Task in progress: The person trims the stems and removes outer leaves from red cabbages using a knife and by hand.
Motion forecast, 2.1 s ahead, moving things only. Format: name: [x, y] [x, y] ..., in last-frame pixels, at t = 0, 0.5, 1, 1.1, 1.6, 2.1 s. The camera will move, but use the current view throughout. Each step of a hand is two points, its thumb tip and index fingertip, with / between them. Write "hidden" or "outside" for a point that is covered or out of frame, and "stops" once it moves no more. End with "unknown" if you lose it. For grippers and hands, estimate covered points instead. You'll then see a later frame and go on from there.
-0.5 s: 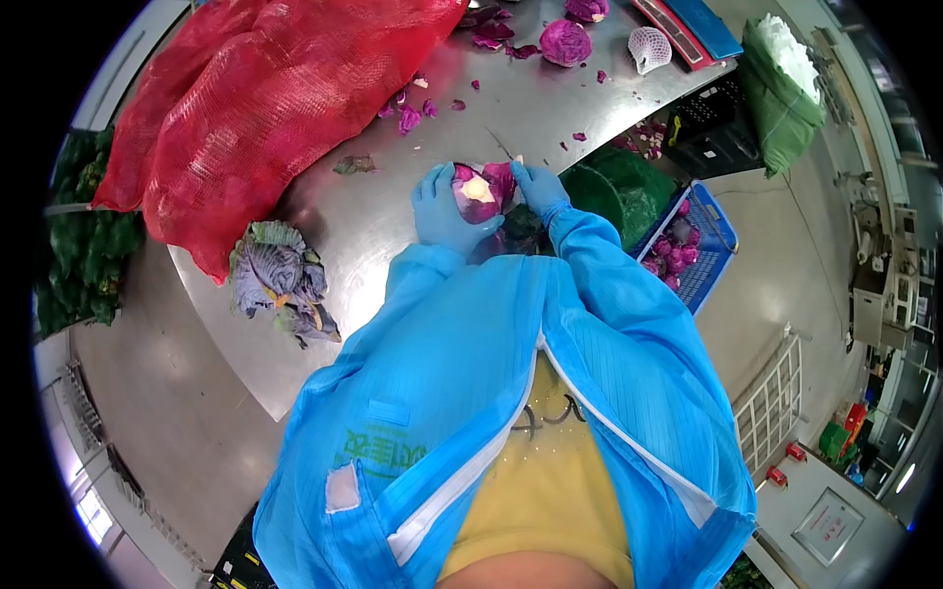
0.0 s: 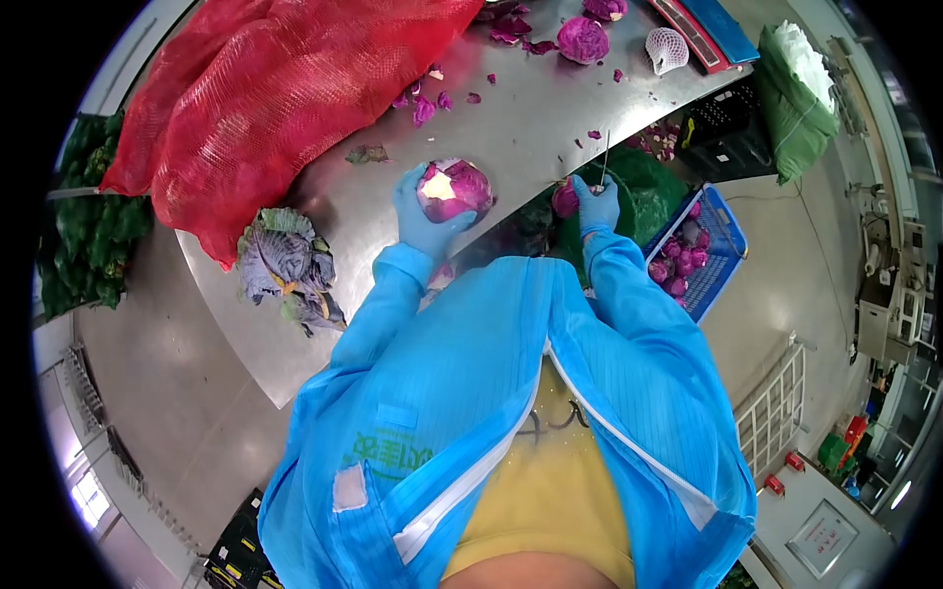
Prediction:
peeled red cabbage head: [454, 193] [453, 204] [447, 207] [446, 208] [445, 207] [436, 204]
knife with thin blade: [604, 165] [440, 153] [494, 177] [474, 168] [500, 161] [575, 183]
left hand: [471, 217]/[425, 168] [457, 235]/[435, 171] [452, 247]/[420, 181] [455, 248]/[419, 181] [456, 208]/[399, 200] [444, 209]/[410, 178]
right hand: [573, 183]/[597, 178] [452, 180]/[453, 163] [485, 187]/[504, 174] [466, 188]/[477, 185] [491, 192]/[501, 191] [570, 190]/[585, 178]

